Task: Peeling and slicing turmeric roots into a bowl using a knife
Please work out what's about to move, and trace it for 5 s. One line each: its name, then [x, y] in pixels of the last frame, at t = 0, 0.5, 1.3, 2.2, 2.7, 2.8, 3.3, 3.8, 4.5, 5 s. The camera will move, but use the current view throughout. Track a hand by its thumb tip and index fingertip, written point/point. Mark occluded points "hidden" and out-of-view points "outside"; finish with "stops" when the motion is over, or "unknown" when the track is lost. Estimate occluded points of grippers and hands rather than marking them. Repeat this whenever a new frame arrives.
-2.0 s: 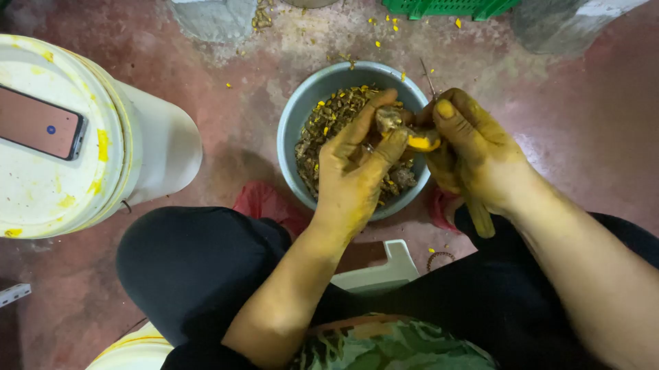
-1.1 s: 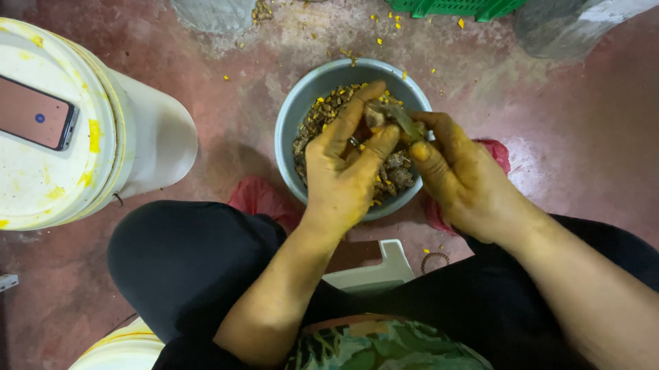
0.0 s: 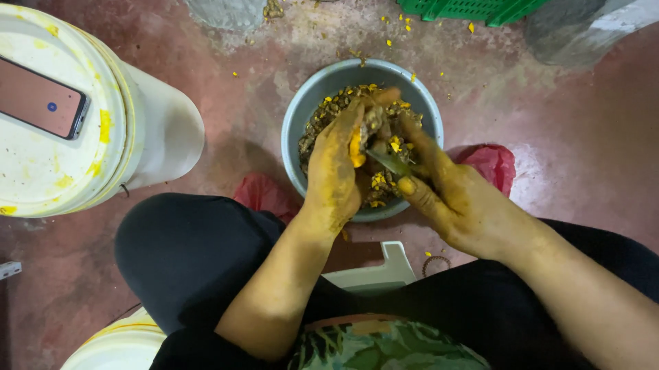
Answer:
turmeric root: [364, 134] [371, 146] [364, 142] [365, 138] [366, 142] [366, 138] [360, 138] [377, 133] [357, 118] [353, 118]
small knife: [397, 168] [385, 186] [392, 157] [390, 151] [381, 157] [381, 152] [381, 146] [389, 135] [390, 159] [384, 149]
left hand: [362, 103]/[393, 94] [328, 99]/[408, 119] [317, 106]/[400, 116] [321, 107]/[392, 103] [330, 100]/[396, 98] [323, 107]/[395, 103] [329, 94]/[393, 92] [370, 103]/[387, 94] [350, 104]/[372, 68] [334, 98]/[362, 80]
right hand: [402, 184]/[401, 116] [387, 201]/[387, 203] [390, 172]/[411, 163] [385, 164]/[407, 168] [374, 160]/[375, 171] [374, 162]/[383, 170] [375, 155]/[401, 163] [384, 140]/[395, 147] [414, 166]/[404, 208] [389, 171]/[404, 172]

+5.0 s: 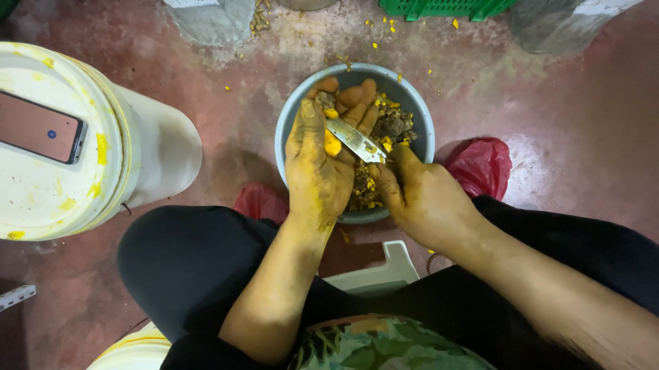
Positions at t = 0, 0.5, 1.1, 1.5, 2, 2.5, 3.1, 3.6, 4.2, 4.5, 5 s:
turmeric root: [331, 123] [330, 133] [333, 134] [330, 133] [339, 129] [336, 130] [335, 132] [334, 133] [344, 127] [343, 132] [347, 134]
small knife: [369, 151] [372, 138] [374, 153] [371, 147] [388, 141] [379, 145] [377, 153] [371, 152] [378, 139] [385, 141] [381, 153]
left hand: [310, 107]/[336, 87] [302, 105]/[343, 83] [313, 98]/[349, 97] [305, 101]/[343, 89] [358, 155]/[358, 79] [357, 151]/[362, 95] [352, 135]/[365, 97] [350, 144]/[360, 104] [367, 145]/[359, 87] [374, 145]/[362, 83] [362, 166]/[367, 90]
right hand: [375, 172]/[390, 171] [383, 157]/[383, 147] [378, 169]/[386, 170] [377, 168]/[392, 165] [398, 159]/[409, 184] [389, 166]/[400, 181] [391, 172]/[403, 185] [382, 171]/[383, 177] [385, 157]/[396, 176] [400, 165]/[414, 181] [394, 174]/[410, 178]

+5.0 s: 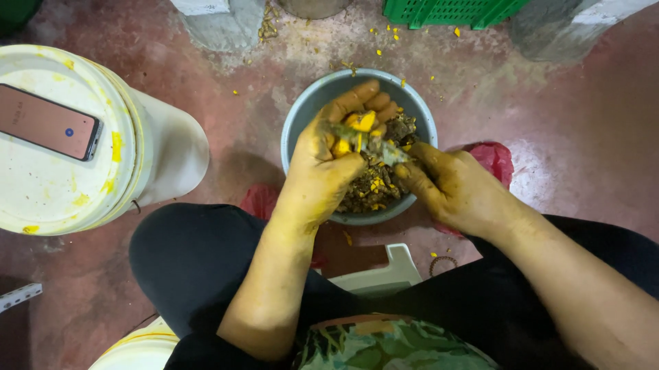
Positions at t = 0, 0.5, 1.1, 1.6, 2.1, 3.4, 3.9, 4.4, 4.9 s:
turmeric root: [353, 132] [363, 137] [361, 134] [365, 109] [393, 129] [374, 115] [377, 105] [386, 122] [374, 128]
small knife: [385, 151] [397, 118] [407, 118] [393, 138] [417, 99] [406, 112] [394, 134] [407, 100] [401, 121]
left hand: [367, 162]/[373, 89] [376, 157]/[350, 82] [360, 127]/[372, 95] [380, 134]/[368, 87] [401, 142]/[393, 102] [384, 125]/[375, 87] [383, 130]/[379, 93] [389, 133]/[373, 98] [373, 124]/[375, 98]
right hand: [397, 171]/[413, 176] [406, 140]/[407, 151] [415, 137]/[422, 153] [404, 157]/[412, 152] [426, 125]/[417, 151] [412, 133]/[412, 144] [405, 154]/[409, 148] [421, 118]/[417, 153] [413, 133]/[418, 163]

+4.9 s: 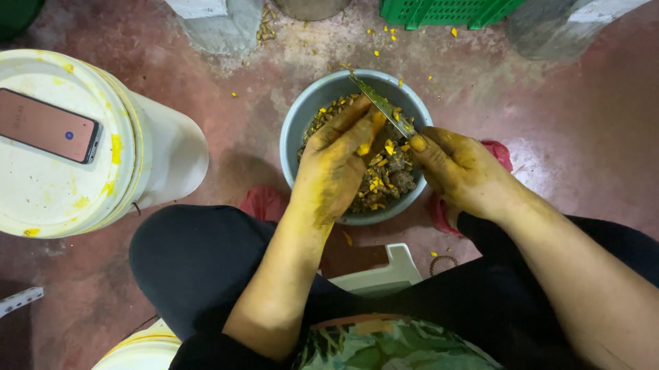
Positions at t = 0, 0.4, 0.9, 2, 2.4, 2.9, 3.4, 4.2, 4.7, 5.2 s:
turmeric root: [372, 128] [376, 116] [369, 104] [382, 117] [385, 123] [377, 125] [381, 115] [377, 122] [384, 111] [425, 157]
small knife: [398, 121] [395, 126] [395, 135] [411, 118] [397, 127] [409, 119] [401, 133] [404, 122] [401, 130] [415, 101]
left hand: [371, 125]/[372, 98] [377, 120]/[377, 95] [368, 126]/[361, 86] [388, 138]/[387, 96] [390, 145]/[399, 132] [380, 142]/[379, 106] [379, 138]/[383, 101] [371, 128]/[377, 101] [371, 132]/[384, 109] [412, 167]/[425, 140]
right hand: [411, 133]/[416, 162] [403, 137]/[414, 161] [407, 155]/[419, 168] [429, 141]/[437, 166] [411, 148]/[410, 147] [427, 141]/[437, 167] [420, 155]/[418, 158] [421, 139]/[421, 156] [418, 152]/[414, 150] [427, 121]/[422, 147]

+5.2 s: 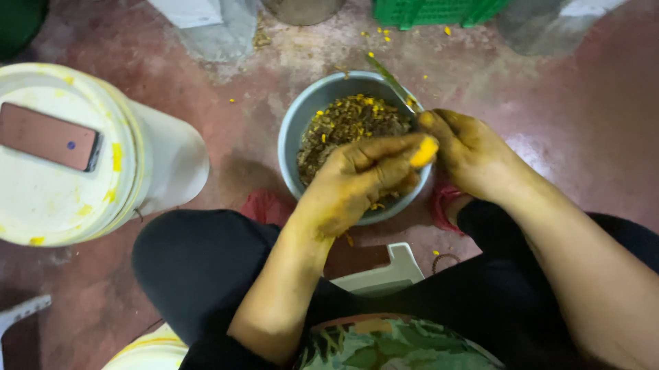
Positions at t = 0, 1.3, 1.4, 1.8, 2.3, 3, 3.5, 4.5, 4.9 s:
turmeric root: [418, 154] [359, 116] [359, 115] [398, 144] [345, 119] [331, 136] [336, 143] [334, 148] [337, 154]
small knife: [408, 100] [388, 132] [386, 130] [423, 72] [393, 120] [376, 159] [364, 172] [360, 175] [362, 149]
left hand: [406, 164]/[418, 137] [364, 132]/[357, 124] [363, 131]/[354, 120] [408, 153]/[404, 136] [354, 115]/[341, 96] [327, 112]/[347, 112] [331, 108]/[354, 90] [287, 115]/[345, 111] [295, 115]/[346, 110]
right hand: [420, 118]/[417, 145] [400, 152]/[415, 163] [398, 144]/[402, 148] [428, 94]/[437, 104] [404, 132]/[408, 147] [394, 175]/[402, 175] [382, 182]/[390, 184] [370, 184]/[376, 191] [376, 167]/[409, 160]

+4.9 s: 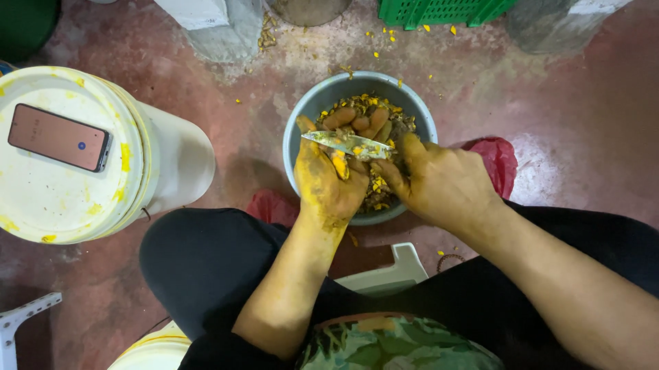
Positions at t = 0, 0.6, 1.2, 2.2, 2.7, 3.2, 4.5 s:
turmeric root: [341, 154] [341, 145] [339, 155] [329, 142] [324, 147] [319, 147] [335, 148]
small knife: [366, 149] [360, 167] [357, 154] [375, 172] [367, 185] [360, 183] [364, 174]
left hand: [299, 116]/[349, 111] [276, 117]/[357, 102] [286, 122]/[350, 111] [288, 109]/[341, 98] [280, 117]/[331, 110] [276, 126]/[318, 120] [269, 118]/[356, 108]
right hand: [379, 167]/[413, 160] [376, 181]/[388, 177] [368, 172]/[395, 167] [388, 182]/[392, 191] [384, 196]/[396, 199] [374, 197]/[388, 189] [377, 185]/[381, 189]

